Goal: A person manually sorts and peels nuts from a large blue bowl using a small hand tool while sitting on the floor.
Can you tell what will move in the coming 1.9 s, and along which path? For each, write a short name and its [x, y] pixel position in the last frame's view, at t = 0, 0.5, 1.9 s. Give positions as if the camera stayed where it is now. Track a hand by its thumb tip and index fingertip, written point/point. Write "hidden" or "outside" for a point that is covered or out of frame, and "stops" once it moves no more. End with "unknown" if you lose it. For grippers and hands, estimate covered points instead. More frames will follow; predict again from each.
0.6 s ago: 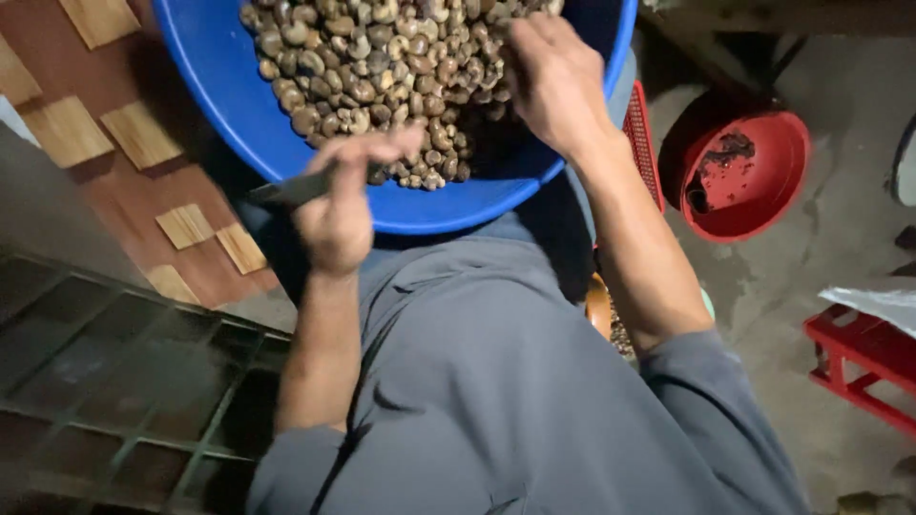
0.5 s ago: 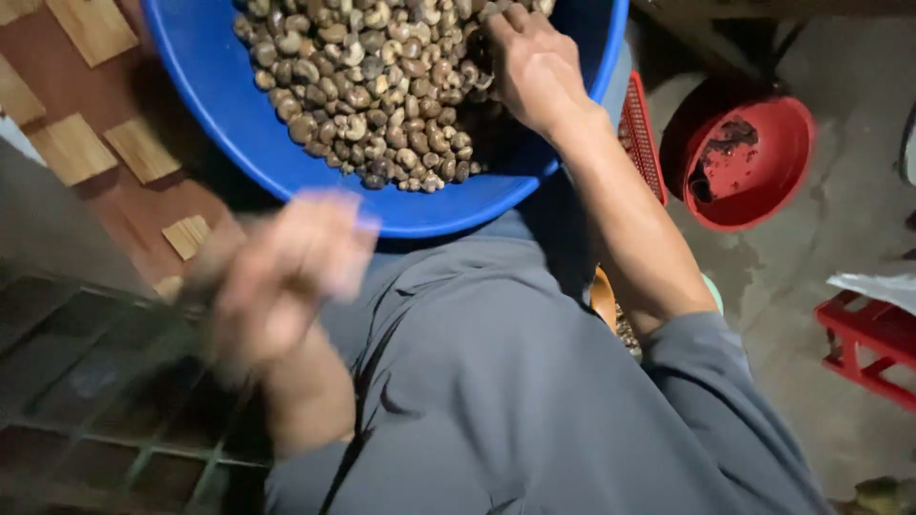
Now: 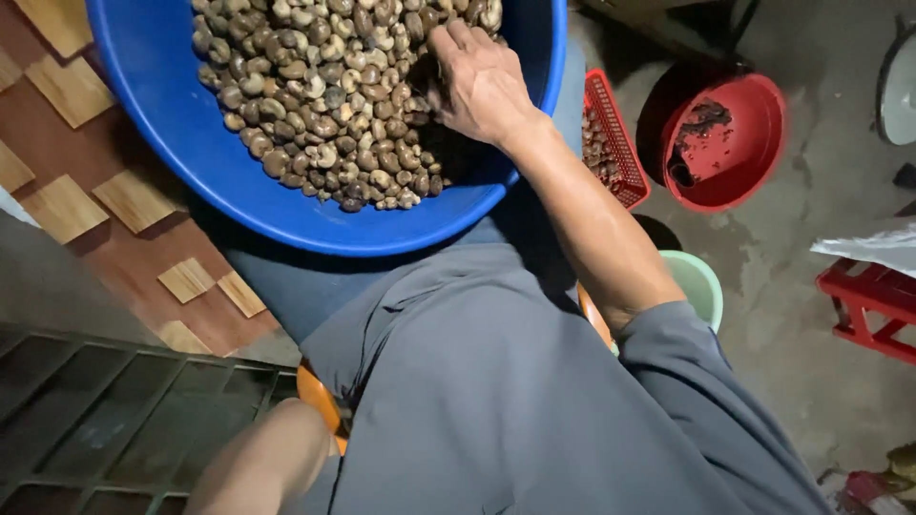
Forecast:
cashew nut: hidden [489, 19] [399, 123]
left hand: [254, 357]/[261, 365] [236, 367]/[225, 374] [372, 143]/[381, 124]
right hand: [445, 83]/[443, 41] [496, 17]/outside [410, 134]/[400, 113]

